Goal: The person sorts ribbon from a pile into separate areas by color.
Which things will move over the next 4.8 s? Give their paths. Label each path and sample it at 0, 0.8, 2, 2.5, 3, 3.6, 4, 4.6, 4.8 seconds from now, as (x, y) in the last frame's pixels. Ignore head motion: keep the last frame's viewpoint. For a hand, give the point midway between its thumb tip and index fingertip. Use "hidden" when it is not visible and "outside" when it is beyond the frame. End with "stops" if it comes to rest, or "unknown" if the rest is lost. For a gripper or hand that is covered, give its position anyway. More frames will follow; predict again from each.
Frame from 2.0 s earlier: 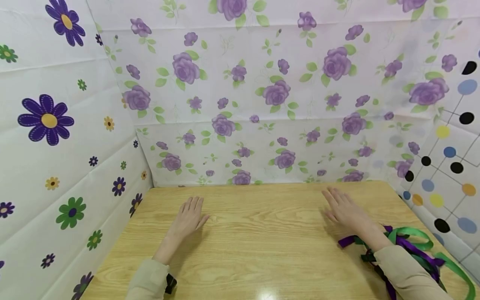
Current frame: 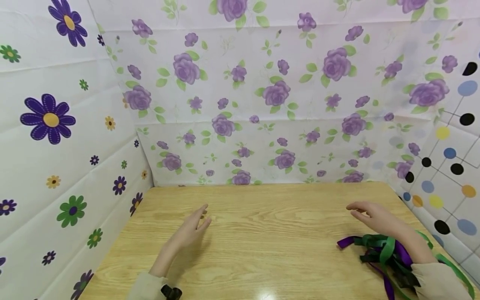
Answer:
light green ribbon: (425, 240) (425, 240) (387, 246) (383, 246) (367, 247) (343, 244) (308, 245) (264, 213) (258, 210)
left hand: (207, 210) (215, 219) (228, 234) (233, 235) (251, 234) (270, 220) (285, 211) (259, 215) (250, 212)
right hand: (342, 209) (366, 223) (388, 228) (379, 221) (351, 210) (305, 214) (286, 210) (300, 197) (305, 196)

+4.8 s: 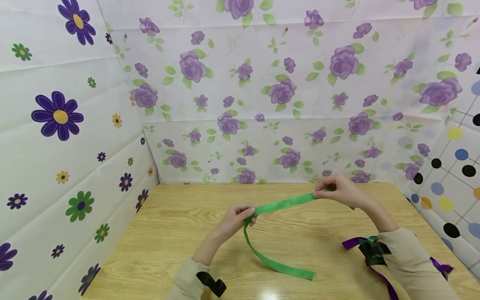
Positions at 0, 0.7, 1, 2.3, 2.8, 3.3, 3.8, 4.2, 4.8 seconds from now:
light green ribbon: (263, 209) (265, 205) (271, 200) (274, 208) (264, 203) stops
left hand: (254, 211) (238, 214) (236, 214) (209, 216) (194, 203) (189, 200) (185, 198) (181, 197) (179, 197)
right hand: (310, 195) (320, 186) (327, 178) (331, 196) (330, 197) (337, 197) (344, 192) (348, 191) (343, 194)

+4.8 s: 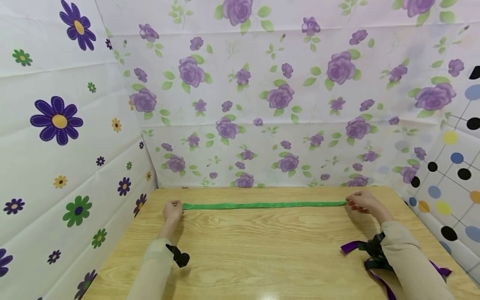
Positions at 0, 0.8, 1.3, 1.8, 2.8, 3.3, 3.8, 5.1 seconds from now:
dark green ribbon: hidden hidden hidden hidden (381, 248) (380, 249) (379, 249) (298, 230)
left hand: (178, 201) (186, 202) (194, 203) (201, 207) (206, 215) (216, 224) (225, 227) (287, 233)
right hand: (342, 197) (341, 204) (342, 210) (346, 219) (362, 237) (367, 241) (364, 242) (296, 226)

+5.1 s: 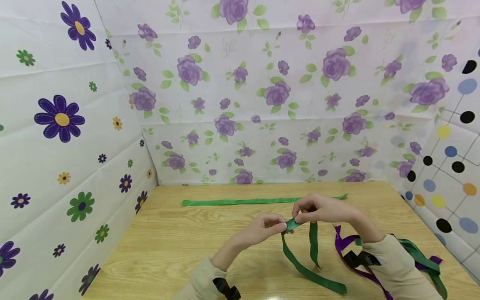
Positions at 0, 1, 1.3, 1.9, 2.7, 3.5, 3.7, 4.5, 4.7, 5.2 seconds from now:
dark green ribbon: (294, 223) (281, 213) (273, 215) (268, 213) (264, 212) (264, 208) stops
left hand: (284, 226) (219, 217) (203, 218) (191, 212) (184, 210) (186, 207) stops
right hand: (292, 219) (317, 210) (322, 211) (327, 211) (334, 206) stops

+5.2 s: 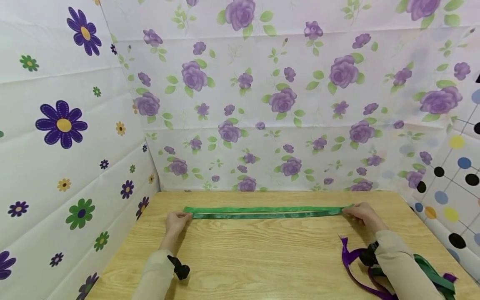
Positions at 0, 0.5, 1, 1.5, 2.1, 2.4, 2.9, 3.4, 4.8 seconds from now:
left hand: (189, 214) (191, 211) (188, 212) (182, 213) (186, 213) (192, 213) (197, 216) (202, 222) (230, 236)
right hand: (340, 212) (337, 212) (340, 212) (343, 212) (345, 214) (340, 214) (332, 218) (330, 223) (357, 242)

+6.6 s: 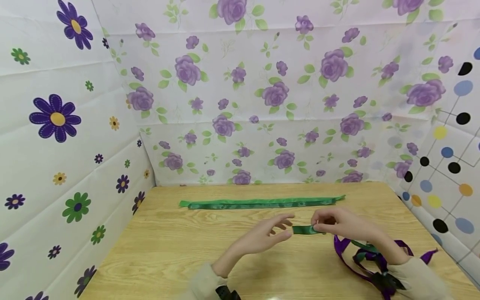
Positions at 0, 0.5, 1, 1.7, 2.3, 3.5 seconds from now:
dark green ribbon: (360, 247) (346, 243) (329, 228) (319, 216) (286, 212) (265, 211)
left hand: (288, 222) (282, 228) (254, 216) (218, 209) (191, 204) (186, 209)
right hand: (309, 225) (299, 223) (313, 222) (335, 214) (337, 213) (336, 208)

